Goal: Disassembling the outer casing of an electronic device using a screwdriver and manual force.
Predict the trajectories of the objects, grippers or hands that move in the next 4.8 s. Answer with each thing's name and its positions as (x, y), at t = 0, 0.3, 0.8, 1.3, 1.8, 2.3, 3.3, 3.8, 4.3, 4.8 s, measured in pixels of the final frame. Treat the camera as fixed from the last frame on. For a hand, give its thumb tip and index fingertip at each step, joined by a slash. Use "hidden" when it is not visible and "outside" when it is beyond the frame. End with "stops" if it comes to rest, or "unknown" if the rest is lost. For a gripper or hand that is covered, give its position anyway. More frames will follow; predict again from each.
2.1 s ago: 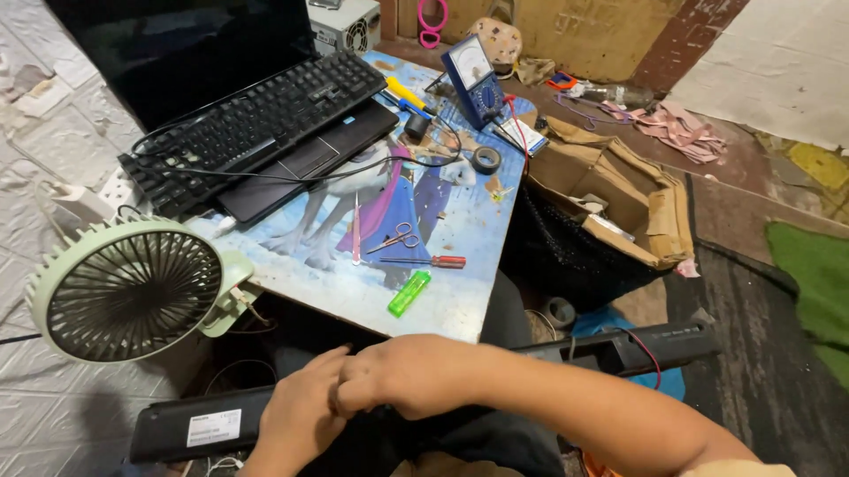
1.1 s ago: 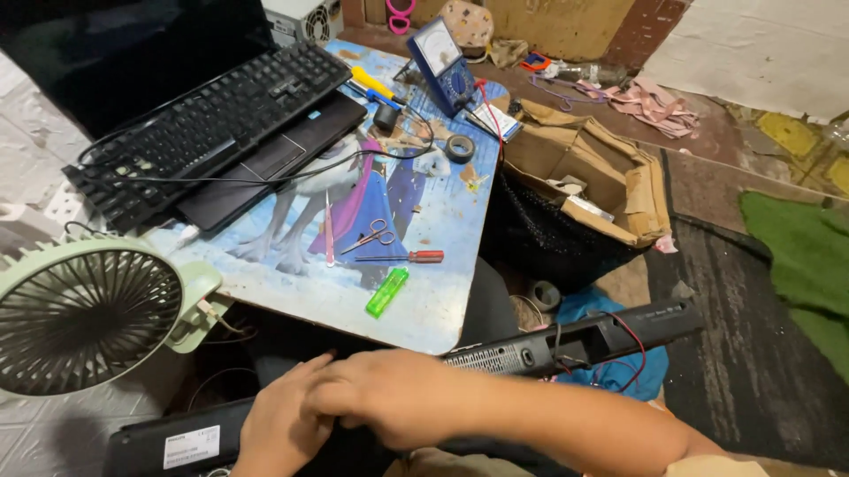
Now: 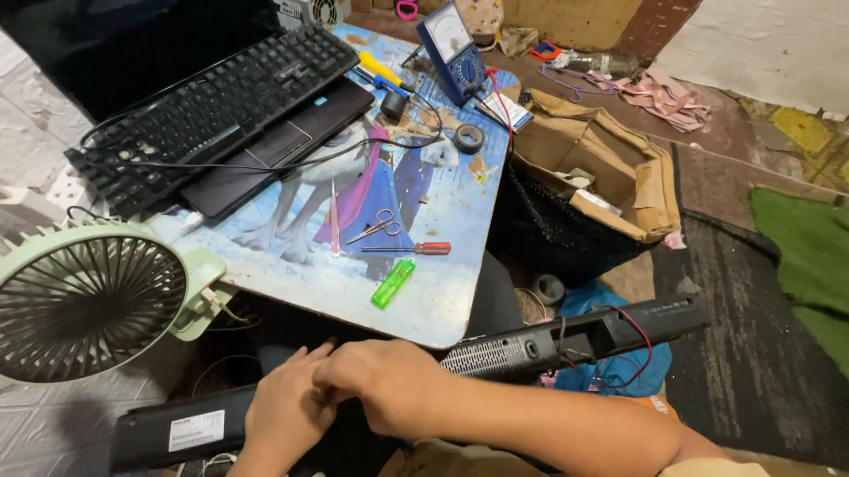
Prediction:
long black soundbar: (458, 362) (421, 376) (457, 373) (469, 359) (463, 365) (463, 359) (429, 375) (373, 387) (385, 386) (385, 386)
screwdriver with translucent pink handle: hidden hidden hidden hidden hidden hidden hidden hidden (600, 396) (600, 442)
left hand: (329, 393)/(346, 364) (347, 392)/(355, 358) (334, 390)/(355, 375) (340, 383)/(345, 377) (341, 388)/(345, 378) (333, 389)/(357, 370) (307, 397)/(328, 369) (278, 404)/(283, 367) (522, 433)/(523, 400) (565, 438)/(566, 436)
right hand: (364, 399)/(323, 393) (363, 400)/(342, 408) (348, 404)/(297, 412) (351, 379)/(316, 385) (345, 381)/(345, 390) (371, 383)/(335, 387) (417, 209)/(417, 202) (438, 194)/(425, 192) (558, 399)/(569, 391) (587, 440)/(582, 411)

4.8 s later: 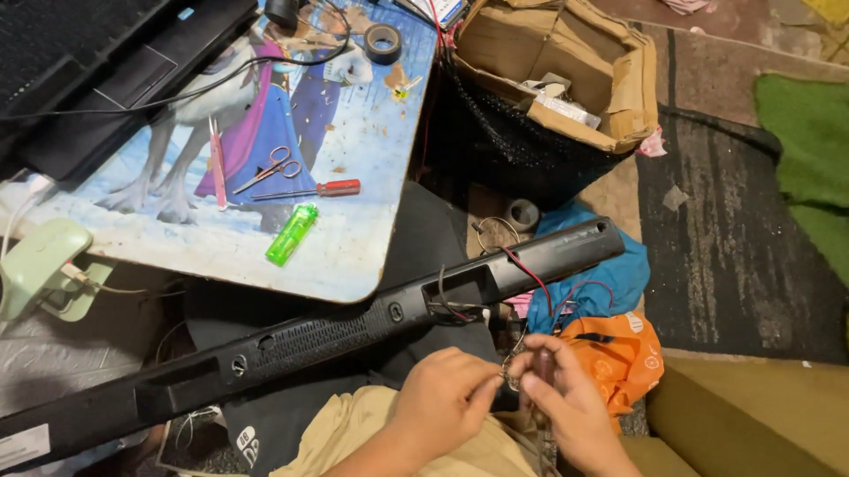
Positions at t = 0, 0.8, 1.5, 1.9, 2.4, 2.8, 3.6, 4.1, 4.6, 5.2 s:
screwdriver with translucent pink handle: (541, 378) (583, 349) (556, 317) (526, 288) (516, 292) (506, 302) (472, 315) hidden hidden hidden
left hand: (496, 381)/(499, 377) (490, 370)/(495, 370) (481, 322)/(482, 317) (467, 305)/(465, 302) (469, 325)/(458, 314) (463, 324)/(455, 312) (465, 330)/(449, 320) (465, 317)/(448, 310) (455, 306)/(455, 273) (453, 307)/(447, 279)
right hand: (527, 378)/(525, 347) (612, 351)/(644, 317) (562, 324)/(598, 295) (527, 287)/(549, 263) (513, 297)/(527, 273) (499, 304)/(503, 285) (480, 324)/(462, 295) (485, 322)/(457, 289) (474, 328)/(458, 289) (476, 327)/(460, 296)

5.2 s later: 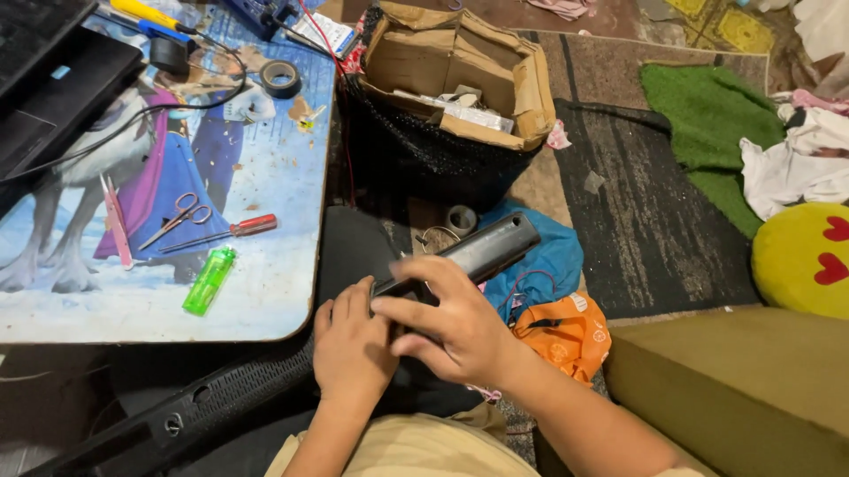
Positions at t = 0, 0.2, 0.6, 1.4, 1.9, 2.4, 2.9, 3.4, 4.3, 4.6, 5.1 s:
left hand: (391, 320)/(382, 294) (413, 342)/(376, 288) (397, 323)/(388, 306) (399, 327)/(386, 313) (399, 326)/(386, 310) (399, 327)/(387, 310) (400, 327)/(382, 302) (399, 327)/(383, 320) (395, 324)/(388, 314) (389, 326)/(391, 306) (401, 332)/(388, 283)
right hand: (396, 334)/(375, 307) (397, 348)/(375, 313) (404, 334)/(373, 310) (406, 327)/(362, 303) (396, 334)/(368, 306) (394, 337)/(367, 304) (401, 329)/(369, 319) (399, 343)/(357, 317) (398, 344)/(380, 346) (436, 342)/(385, 324) (379, 353)/(370, 370)

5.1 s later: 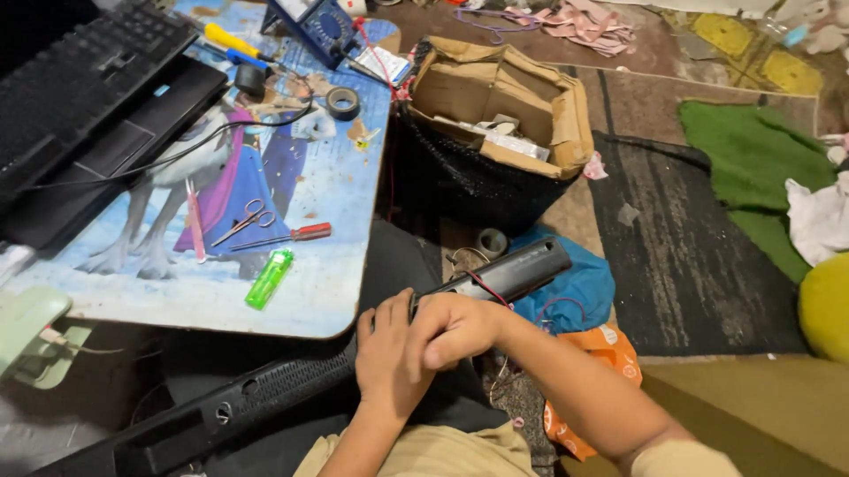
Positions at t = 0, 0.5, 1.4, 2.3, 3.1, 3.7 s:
long black soundbar: (284, 380) (288, 382) (290, 382) (294, 382) (304, 379) (311, 379)
thin red and black wire: (496, 294) (496, 294) (496, 294) (513, 311) (543, 232) (576, 298)
left hand: (435, 348)/(426, 300) (427, 332)/(417, 305) (426, 332)/(421, 313) (432, 358)/(415, 295) (441, 335)/(411, 290) (448, 347)/(412, 306)
right hand: (426, 361)/(413, 378) (409, 329)/(416, 348) (409, 331)/(435, 351) (517, 348)/(524, 327) (573, 237)/(578, 228) (591, 284)/(583, 282)

